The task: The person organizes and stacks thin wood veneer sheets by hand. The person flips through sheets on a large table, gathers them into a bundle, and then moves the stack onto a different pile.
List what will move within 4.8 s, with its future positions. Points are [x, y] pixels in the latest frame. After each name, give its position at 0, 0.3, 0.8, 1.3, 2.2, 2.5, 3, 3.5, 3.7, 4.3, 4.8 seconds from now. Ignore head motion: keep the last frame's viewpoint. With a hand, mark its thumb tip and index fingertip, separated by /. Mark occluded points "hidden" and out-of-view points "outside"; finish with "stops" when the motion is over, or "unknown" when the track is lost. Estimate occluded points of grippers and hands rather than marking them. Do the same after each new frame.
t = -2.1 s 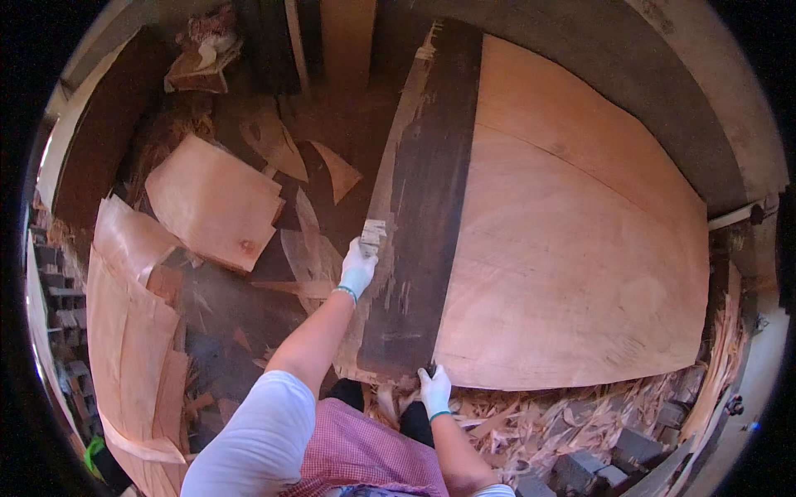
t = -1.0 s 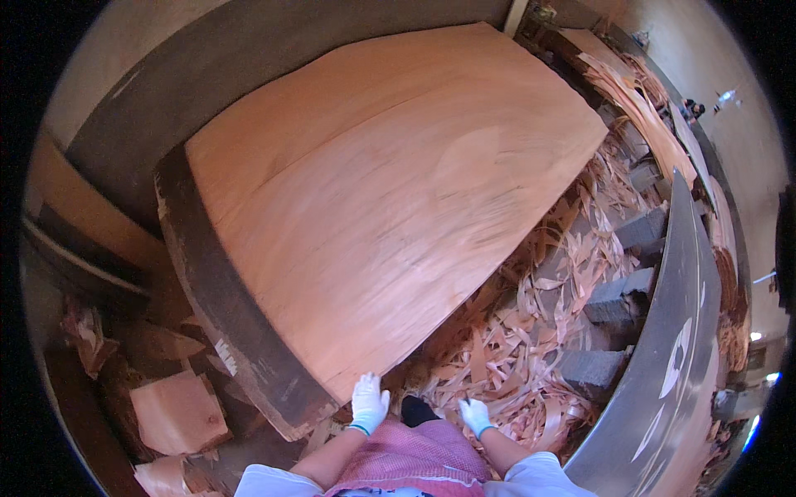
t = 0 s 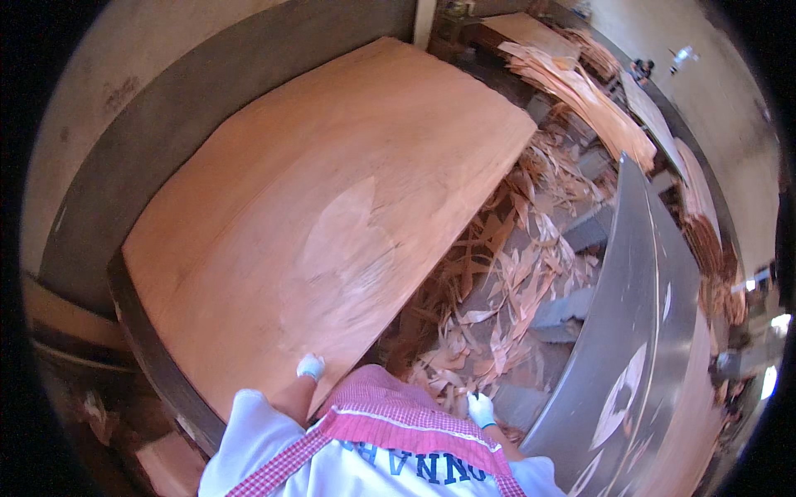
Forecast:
black utility knife: [476, 395] [521, 357] [561, 248] [481, 154] [362, 104] [362, 106] [394, 117] [441, 137] [441, 136] [482, 158] [512, 177]
left hand: [323, 358]/[315, 358] [364, 273]/[355, 274] [399, 233]/[389, 240] [392, 166]/[379, 168] [387, 162]/[367, 157] [387, 162]/[368, 157] [387, 164]/[369, 158] [429, 176]/[413, 167] [424, 178]/[409, 170] [456, 217]/[443, 212] [488, 197]/[480, 195]
right hand: [470, 392]/[471, 399] [517, 353]/[512, 360] [558, 237]/[554, 242] [482, 156]/[474, 150] [353, 107]/[343, 105] [349, 109]/[339, 108] [384, 122]/[372, 120] [435, 144]/[419, 145] [430, 143]/[416, 144] [468, 167]/[454, 167] [517, 178]/[506, 174]

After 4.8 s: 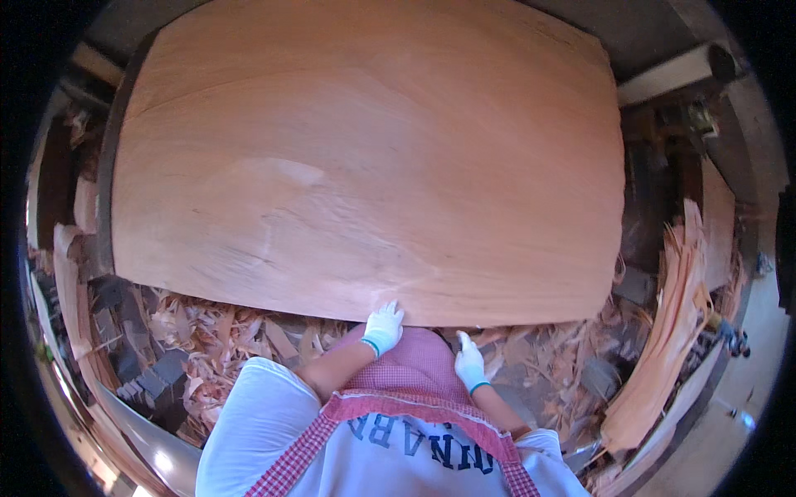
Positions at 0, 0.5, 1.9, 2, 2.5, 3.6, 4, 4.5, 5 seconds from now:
black utility knife: [460, 344] [514, 378] [652, 327] [669, 304] [684, 244] [603, 73] [628, 58] [681, 94] [641, 95]
bundle of thin veneer sheets: [373, 168] [373, 168] [373, 168] [373, 168] [373, 168] [542, 66] [600, 54] [631, 43] [679, 45]
left hand: [399, 330]/[400, 316] [408, 314]/[403, 304] [567, 305]/[557, 305] [574, 293]/[563, 293] [596, 264]/[588, 261] [637, 164]/[630, 170] [623, 62]/[611, 59] [661, 100]/[652, 101] [727, 107]/[721, 107]
right hand: [460, 351]/[461, 334] [514, 378]/[515, 374] [653, 325]/[648, 326] [670, 301]/[665, 302] [685, 239]/[681, 241] [595, 62]/[593, 65] [626, 58]/[626, 59] [681, 94]/[673, 82] [643, 96]/[637, 93]

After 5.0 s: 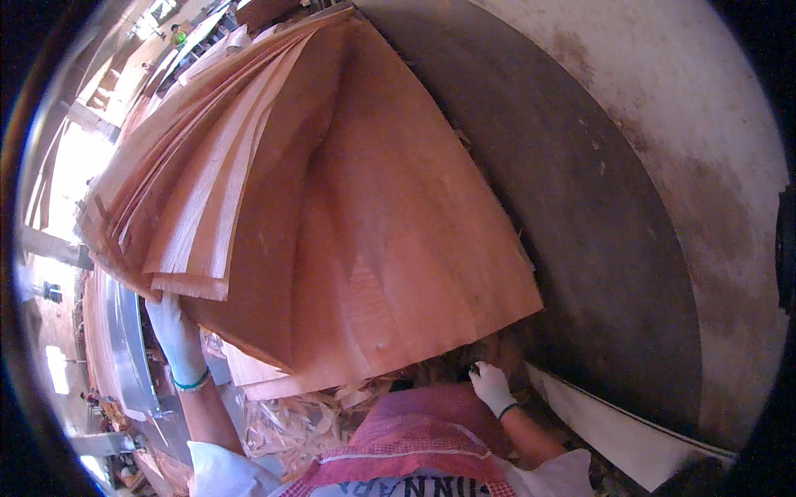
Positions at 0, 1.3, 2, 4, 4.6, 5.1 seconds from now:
black utility knife: [475, 370] [402, 303] [407, 307] [553, 298] [529, 305] [509, 311]
bundle of thin veneer sheets: [224, 186] [206, 224] [294, 228] hidden [320, 244] [330, 226]
left hand: [165, 283]/[168, 266] [164, 182]/[179, 166] [355, 264]/[353, 249] unknown
right hand: [470, 372]/[478, 364] [392, 304]/[398, 300] [418, 257]/[411, 265] [543, 298]/[550, 295] [519, 316]/[525, 318] [500, 305]/[507, 305]

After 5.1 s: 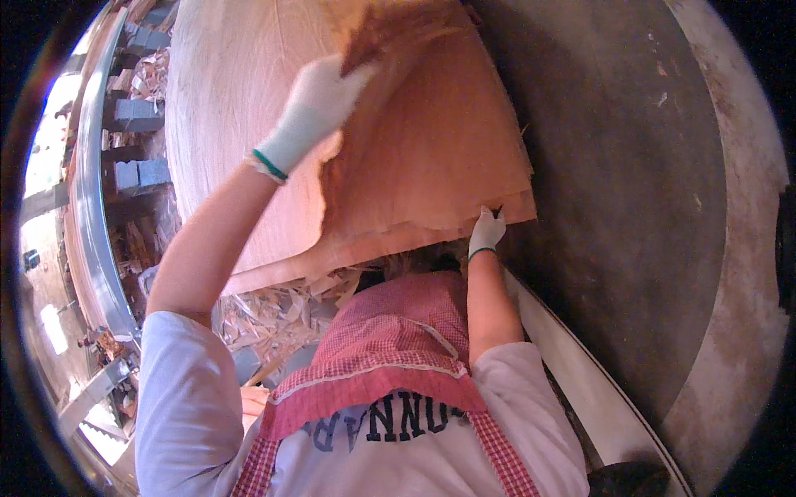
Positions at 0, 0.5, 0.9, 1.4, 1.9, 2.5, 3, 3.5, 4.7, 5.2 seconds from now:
black utility knife: [495, 214] [427, 177] [415, 187] [402, 162] [376, 101] [139, 6] hidden hidden [515, 27] [476, 5]
bundle of thin veneer sheets: [286, 99] [323, 108] [309, 101] [309, 102] [194, 144] [117, 197] [101, 178] [101, 141] [171, 179] [226, 137]
left hand: [378, 71]/[362, 74] [431, 147]/[418, 130] [406, 142]/[399, 126] [359, 133]/[362, 136] [303, 82]/[293, 76] [224, 260]/[211, 232] [154, 277]/[166, 240] [90, 258]/[91, 248] [188, 252]/[188, 248] [230, 276]/[262, 259]
right hand: [486, 205]/[494, 206] [414, 172]/[420, 163] [406, 170]/[411, 153] [401, 161]/[399, 140] outside/[323, 32] unknown

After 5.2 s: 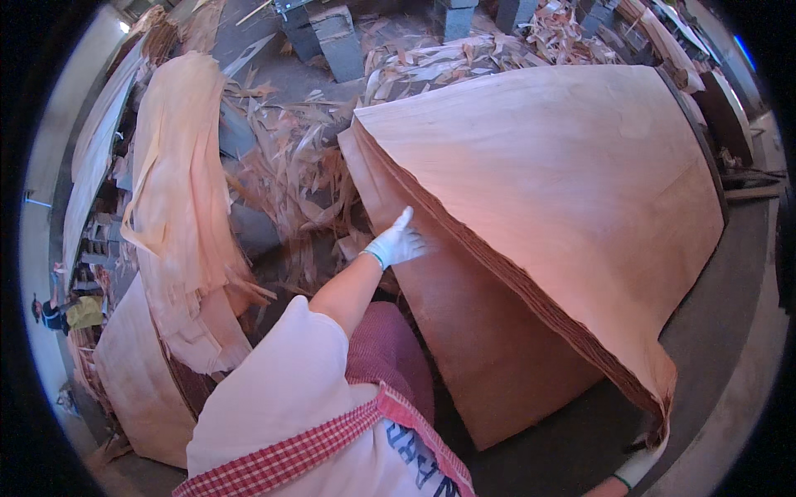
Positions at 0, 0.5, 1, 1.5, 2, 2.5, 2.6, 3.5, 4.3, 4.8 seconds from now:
black utility knife: [639, 444] [609, 384] [570, 322] [466, 110] [503, 101] hidden hidden [522, 51] [402, 151] [437, 135]
bundle of thin veneer sheets: [560, 199] [517, 193] [509, 153] [504, 122] [489, 105] [604, 88] [614, 91] [487, 66] [479, 121] [513, 110]
left hand: [409, 201]/[418, 227] [384, 165]/[388, 166] [412, 143]/[401, 132] [448, 147]/[440, 129] [376, 156]/[355, 153] [366, 137]/[366, 141] [364, 136]/[364, 139] [364, 139]/[366, 139] [385, 130]/[379, 124] [409, 147]/[409, 142]
right hand: [662, 436]/[661, 423] [584, 447]/[577, 450] [559, 319]/[573, 319] [454, 109]/[461, 110] [490, 101]/[493, 104] [687, 37]/[702, 31] unknown

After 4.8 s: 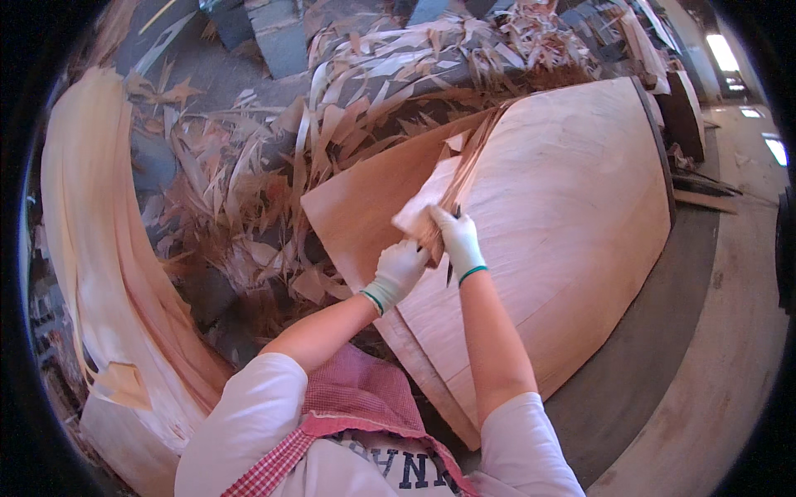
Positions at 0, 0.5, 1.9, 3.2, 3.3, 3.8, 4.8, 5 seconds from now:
dark wooden board: [659, 147] [659, 147] [659, 147] [659, 147] [659, 147] [644, 132] [655, 75] [659, 55]
black utility knife: [453, 242] [499, 341] [410, 240] [620, 91] [635, 89] [636, 92] [654, 61] [649, 44]
bundle of thin veneer sheets: [547, 236] [565, 266] [553, 242] stops
left hand: [421, 260]/[421, 253] [331, 328]/[336, 304] outside [642, 29]/[641, 32] [647, 38]/[645, 41] [642, 79]/[640, 80] [654, 37]/[651, 33] [648, 15]/[646, 10]
right hand: [440, 210]/[440, 217] [487, 330]/[495, 330] [428, 213]/[425, 218] [624, 91]/[621, 90] [638, 87]/[634, 86] [639, 94]/[635, 92] [656, 57]/[651, 59] [650, 40]/[648, 40]

